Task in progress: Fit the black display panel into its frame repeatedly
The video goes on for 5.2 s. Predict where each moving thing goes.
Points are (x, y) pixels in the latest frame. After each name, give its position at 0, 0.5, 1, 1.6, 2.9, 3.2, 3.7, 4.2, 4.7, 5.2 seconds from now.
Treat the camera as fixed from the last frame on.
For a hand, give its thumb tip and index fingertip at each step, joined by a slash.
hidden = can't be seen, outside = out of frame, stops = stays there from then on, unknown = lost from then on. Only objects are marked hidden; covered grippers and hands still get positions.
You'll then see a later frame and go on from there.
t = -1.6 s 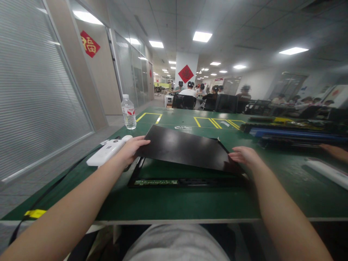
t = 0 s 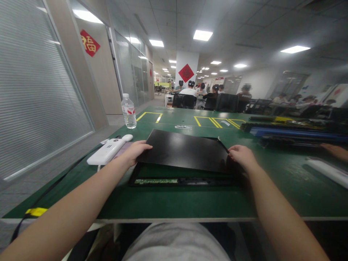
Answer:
left hand: (153, 149)/(154, 145) (154, 150)/(154, 145) (154, 151)/(154, 147) (154, 150)/(152, 144) (154, 150)/(153, 144) (154, 149)/(153, 144) (154, 148)/(153, 143) (155, 151)/(153, 149) (153, 153)/(150, 153) (153, 154)/(149, 154)
right hand: (230, 153)/(228, 152) (231, 153)/(228, 153) (231, 154)/(227, 153) (230, 154)/(227, 153) (234, 153)/(230, 152) (231, 156)/(228, 157) (231, 160)/(227, 156) stops

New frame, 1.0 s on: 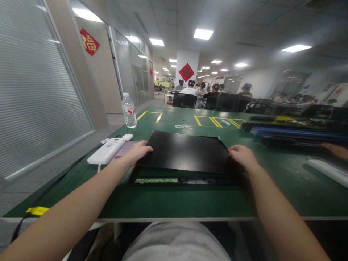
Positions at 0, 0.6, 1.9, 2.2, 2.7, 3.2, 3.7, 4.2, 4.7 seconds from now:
left hand: (154, 150)/(154, 146) (154, 150)/(152, 144) (154, 150)/(153, 144) (155, 149)/(153, 144) (154, 148)/(154, 142) (155, 151)/(153, 149) (153, 153)/(150, 153) stops
right hand: (232, 153)/(228, 152) (231, 153)/(228, 152) (234, 152)/(231, 151) (231, 156)/(228, 156) (232, 160)/(227, 156) stops

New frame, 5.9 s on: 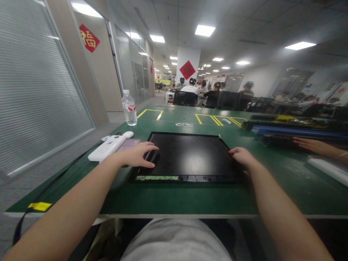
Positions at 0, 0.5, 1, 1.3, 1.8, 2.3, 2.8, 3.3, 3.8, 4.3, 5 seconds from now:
left hand: (153, 166)/(158, 150) (147, 174)/(161, 152) (147, 173)/(160, 160) (146, 172)/(159, 160) (143, 172)/(160, 160) (143, 172)/(160, 160) (147, 153)/(155, 150) (142, 154)/(154, 148) (143, 154)/(149, 153) (142, 153)/(152, 151) (143, 154)/(154, 144)

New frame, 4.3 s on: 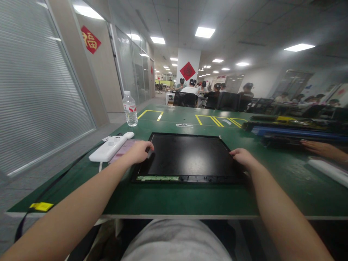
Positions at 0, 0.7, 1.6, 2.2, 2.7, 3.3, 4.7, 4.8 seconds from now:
black display panel: (188, 154) (186, 153) (187, 150) (187, 150) (187, 152) (187, 150) (224, 134) (230, 134)
left hand: (143, 154)/(153, 152) (144, 155)/(155, 144) (153, 143)/(151, 136) (151, 147)/(155, 144) (157, 143)/(154, 146) (159, 145)/(154, 144) (158, 148)/(157, 144) (158, 151)/(158, 146)
right hand: (234, 159)/(228, 155) (235, 159)/(227, 154) (233, 158)/(227, 154) (233, 159)/(227, 155) (233, 159)/(227, 154) (231, 155)/(228, 151) (257, 140)/(258, 139) (259, 141)/(261, 141)

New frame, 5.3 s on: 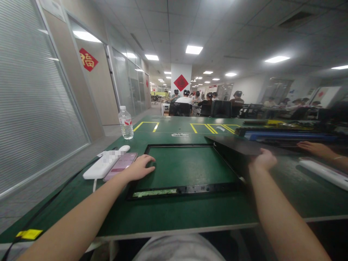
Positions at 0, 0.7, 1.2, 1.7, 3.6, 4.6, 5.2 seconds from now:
black display panel: (238, 146) (235, 146) (234, 146) (233, 146) (175, 150) (178, 154) (182, 156)
left hand: (155, 168)/(156, 163) (155, 168)/(156, 165) (155, 169)/(156, 165) (155, 169)/(156, 165) (139, 145)/(139, 137) (144, 150)/(144, 144) (150, 153)/(149, 147)
right hand: (260, 150)/(263, 149) (250, 154)/(253, 152) (245, 155)/(250, 153) (245, 157)/(249, 154) (225, 154)/(222, 149) (226, 155)/(226, 152) (228, 155)/(228, 154)

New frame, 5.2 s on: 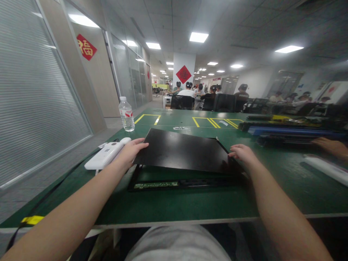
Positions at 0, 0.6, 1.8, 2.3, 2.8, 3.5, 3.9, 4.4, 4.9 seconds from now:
left hand: (151, 146)/(150, 140) (150, 146)/(149, 140) (151, 151)/(150, 146) (151, 152)/(149, 149) (151, 152)/(149, 149) (151, 152)/(148, 149) (151, 152)/(149, 149) (151, 149)/(150, 144) (151, 150)/(150, 147)

